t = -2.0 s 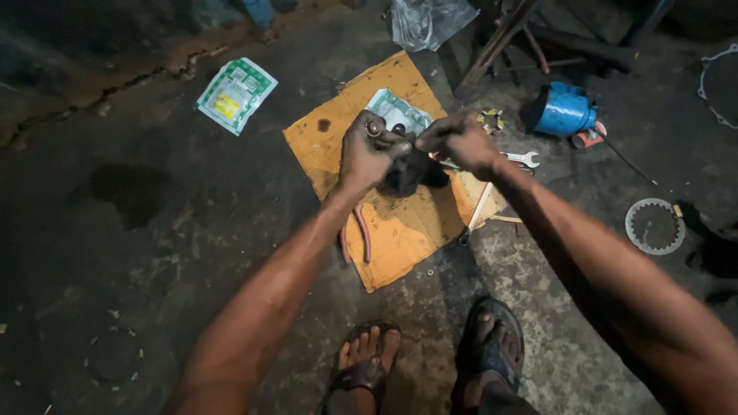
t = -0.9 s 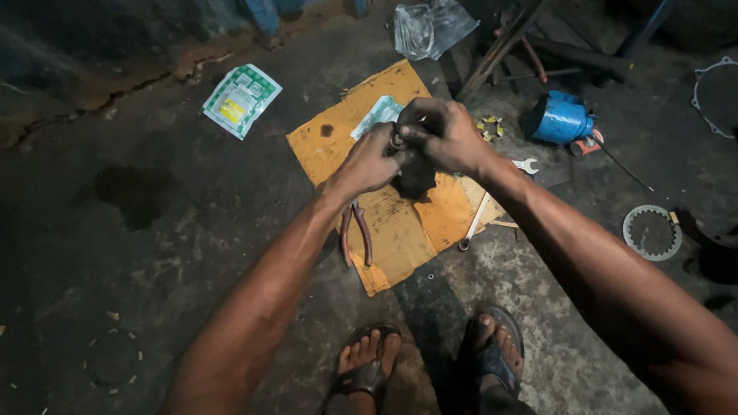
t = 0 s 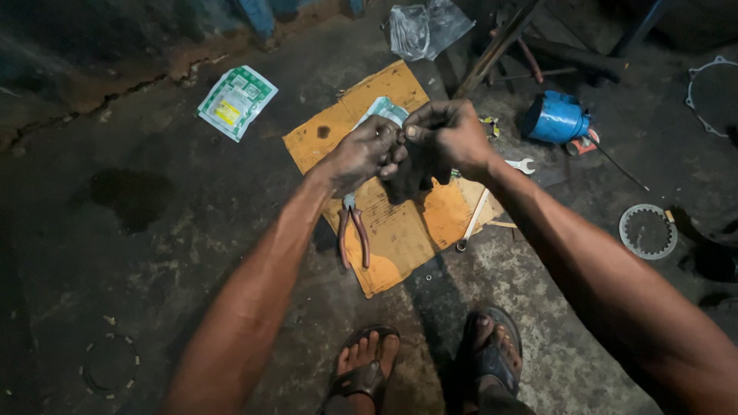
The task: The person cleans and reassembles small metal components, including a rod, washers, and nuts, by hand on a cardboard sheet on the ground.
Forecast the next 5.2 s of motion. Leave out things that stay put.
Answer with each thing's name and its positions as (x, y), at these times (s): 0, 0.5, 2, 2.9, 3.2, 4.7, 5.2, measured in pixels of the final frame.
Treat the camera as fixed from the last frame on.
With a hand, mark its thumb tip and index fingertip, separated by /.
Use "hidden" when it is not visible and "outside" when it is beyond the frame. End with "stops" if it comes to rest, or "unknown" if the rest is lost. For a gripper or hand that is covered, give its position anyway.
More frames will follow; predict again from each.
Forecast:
dark cleaning rag: (415, 173) (416, 169) (402, 158) (397, 168) (397, 167) (408, 170) (403, 166)
cylindrical metal part: (394, 136) (398, 137) hidden (382, 142) (384, 134) (391, 129) (382, 127)
left hand: (390, 133)/(400, 133) (399, 137)/(398, 144) (386, 142)/(389, 148) (387, 119)/(389, 142) (380, 112)/(387, 135) (387, 119)/(391, 120) (382, 127)/(388, 116)
right hand: (409, 131)/(408, 127) (417, 132)/(407, 132) (406, 149)/(400, 149) (403, 146)/(395, 141) (402, 136)/(390, 128) (415, 123)/(407, 124) (397, 124)/(398, 120)

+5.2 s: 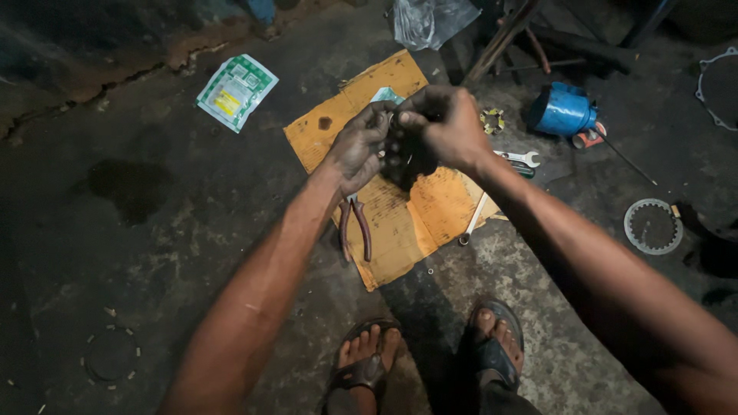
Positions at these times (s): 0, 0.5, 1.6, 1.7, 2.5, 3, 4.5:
dark cleaning rag: (409, 159) (410, 166) (406, 171) (404, 171) (404, 171) (397, 171) (404, 169)
cylindrical metal part: (389, 119) (394, 117) (395, 132) (393, 134) (395, 135) (392, 120) (384, 135)
left hand: (389, 119)/(395, 108) (391, 129)/(397, 111) (394, 129)/(399, 125) (391, 129)/(400, 129) (394, 129)/(401, 123) (397, 120)/(398, 109) (383, 140)/(396, 119)
right hand: (405, 116)/(405, 112) (407, 108)/(406, 108) (407, 143)/(408, 132) (412, 144)/(407, 131) (405, 139)/(408, 117) (419, 119)/(412, 114) (409, 135)/(397, 129)

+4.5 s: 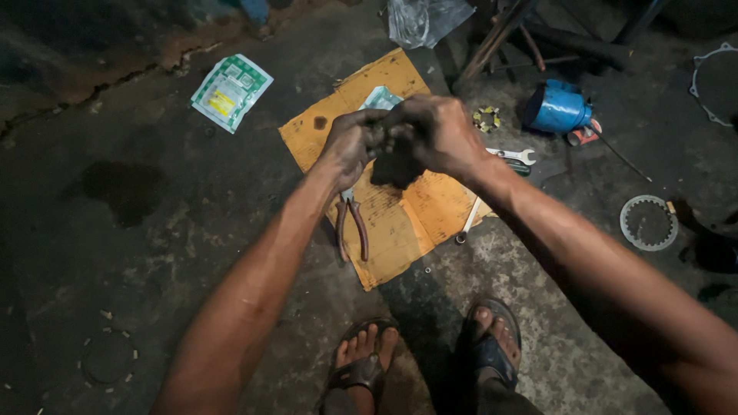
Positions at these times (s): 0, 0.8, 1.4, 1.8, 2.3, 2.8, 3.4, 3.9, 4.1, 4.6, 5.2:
dark cleaning rag: (398, 165) (404, 162) (409, 151) (402, 154) (409, 145) (436, 182) (478, 189) stops
cylindrical metal part: (378, 131) (402, 109) (386, 138) (393, 127) (403, 113) (379, 128) (355, 135) (361, 128) (367, 128) (379, 120) (386, 121)
small dark ring nut: hidden hidden hidden hidden hidden (408, 134) (408, 134) (413, 124) (409, 120) (397, 110) hidden
left hand: (377, 136)/(390, 115) (414, 112)/(416, 84) (386, 127)/(396, 122) (391, 114)/(400, 137) (398, 102)/(401, 106) (373, 113)/(386, 111) (378, 128)/(374, 121) (363, 103)/(381, 103) (368, 110)/(386, 107) (367, 105)/(386, 119) (380, 98)/(400, 120)
right hand: (402, 131)/(390, 125) (428, 118)/(419, 117) (414, 131)/(400, 123) (424, 132)/(404, 133) (418, 108)/(409, 102) (448, 149)/(444, 152) (427, 131)/(415, 124) (415, 138)/(413, 130) (413, 141)/(411, 130) (402, 111)/(398, 101) (395, 117)/(392, 109)

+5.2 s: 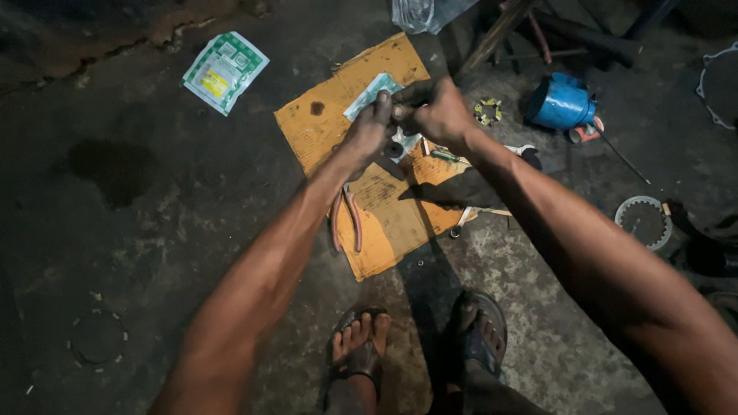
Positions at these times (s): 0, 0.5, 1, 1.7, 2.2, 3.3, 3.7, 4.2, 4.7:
cylindrical metal part: (389, 114) (387, 110) (377, 112) (360, 114) (364, 113) (368, 119) (372, 117) (377, 114) (382, 111)
thin metal rod: hidden hidden hidden (426, 106) (374, 110) (378, 118) hidden hidden hidden
left hand: (385, 91)/(403, 114) (378, 84)/(394, 101) (366, 86)/(384, 109) (353, 103)/(363, 119) (356, 97)/(360, 106) (368, 94)/(357, 100) (366, 93)/(350, 97) (370, 98)/(366, 98) (380, 100)/(373, 108)
right hand: (399, 110)/(396, 102) (393, 104)/(385, 93) (393, 113)/(392, 95) (435, 103)/(438, 99) (392, 111)/(384, 115) (385, 132)/(377, 113) (385, 131)/(378, 115) (391, 122)/(379, 121) (399, 117)/(397, 100)

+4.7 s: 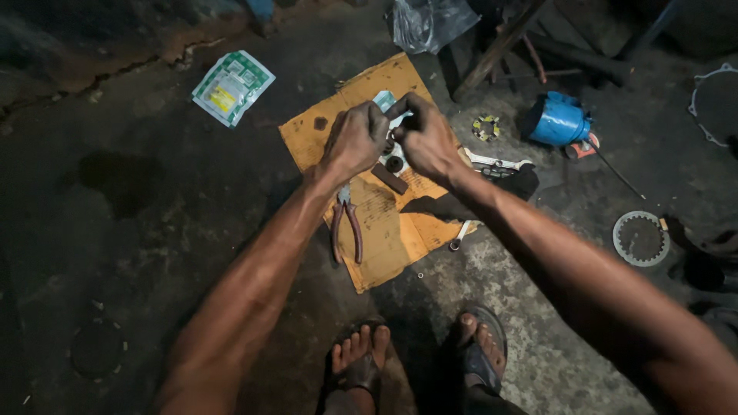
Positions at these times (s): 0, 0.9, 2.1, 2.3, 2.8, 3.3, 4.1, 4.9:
cylindrical metal part: (384, 127) (387, 117) (388, 110) (391, 110) (386, 104) (387, 113) (414, 126) (393, 136)
thin metal rod: hidden (392, 110) hidden hidden hidden hidden hidden (406, 128)
left hand: (382, 116)/(375, 124) (381, 93)/(397, 121) (390, 83)/(373, 99) (388, 88)/(380, 104) (374, 87)/(385, 103) (380, 97)/(381, 114) (418, 105)/(405, 141) (395, 123)/(395, 140)
right hand: (400, 133)/(398, 116) (408, 108)/(403, 92) (389, 104)/(382, 106) (391, 108)/(390, 94) (388, 100)/(380, 88) (406, 111)/(394, 99) (436, 101)/(421, 94) (416, 108)/(407, 96)

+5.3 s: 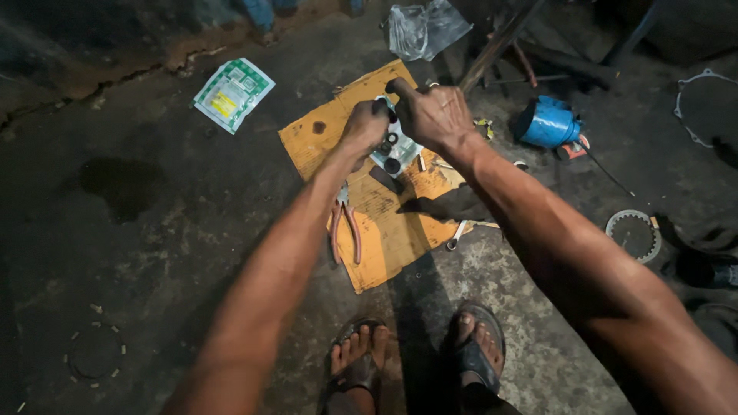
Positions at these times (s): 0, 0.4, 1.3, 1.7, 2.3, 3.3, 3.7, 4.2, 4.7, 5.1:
cylindrical metal part: (379, 110) (312, 144) (358, 133) (365, 136) (386, 129) (380, 130) (387, 132) (388, 132) (389, 124) (384, 124)
thin metal rod: (427, 117) (448, 114) (410, 124) (395, 128) (417, 123) (411, 111) (407, 113) (407, 111) (408, 108) (409, 105)
small black ring washer: (392, 138) (392, 138) (392, 138) (392, 138) (412, 130) (395, 124) hidden hidden hidden (393, 125)
left hand: (384, 105)/(390, 120) (306, 123)/(316, 136) (358, 133)/(363, 128) (364, 150)/(371, 133) (385, 147)/(385, 134) (384, 143)/(392, 122) (392, 123)/(410, 126) (391, 120)/(405, 132) (386, 112)/(397, 127) (380, 117)/(388, 129)
right hand: (411, 105)/(394, 80) (451, 100)/(449, 90) (411, 137)/(394, 121) (405, 139)/(396, 130) (421, 144)/(416, 128) (409, 125)/(401, 119) (398, 125)/(395, 120) (393, 126)/(393, 121) (399, 121)/(395, 123) (391, 120)/(391, 118)

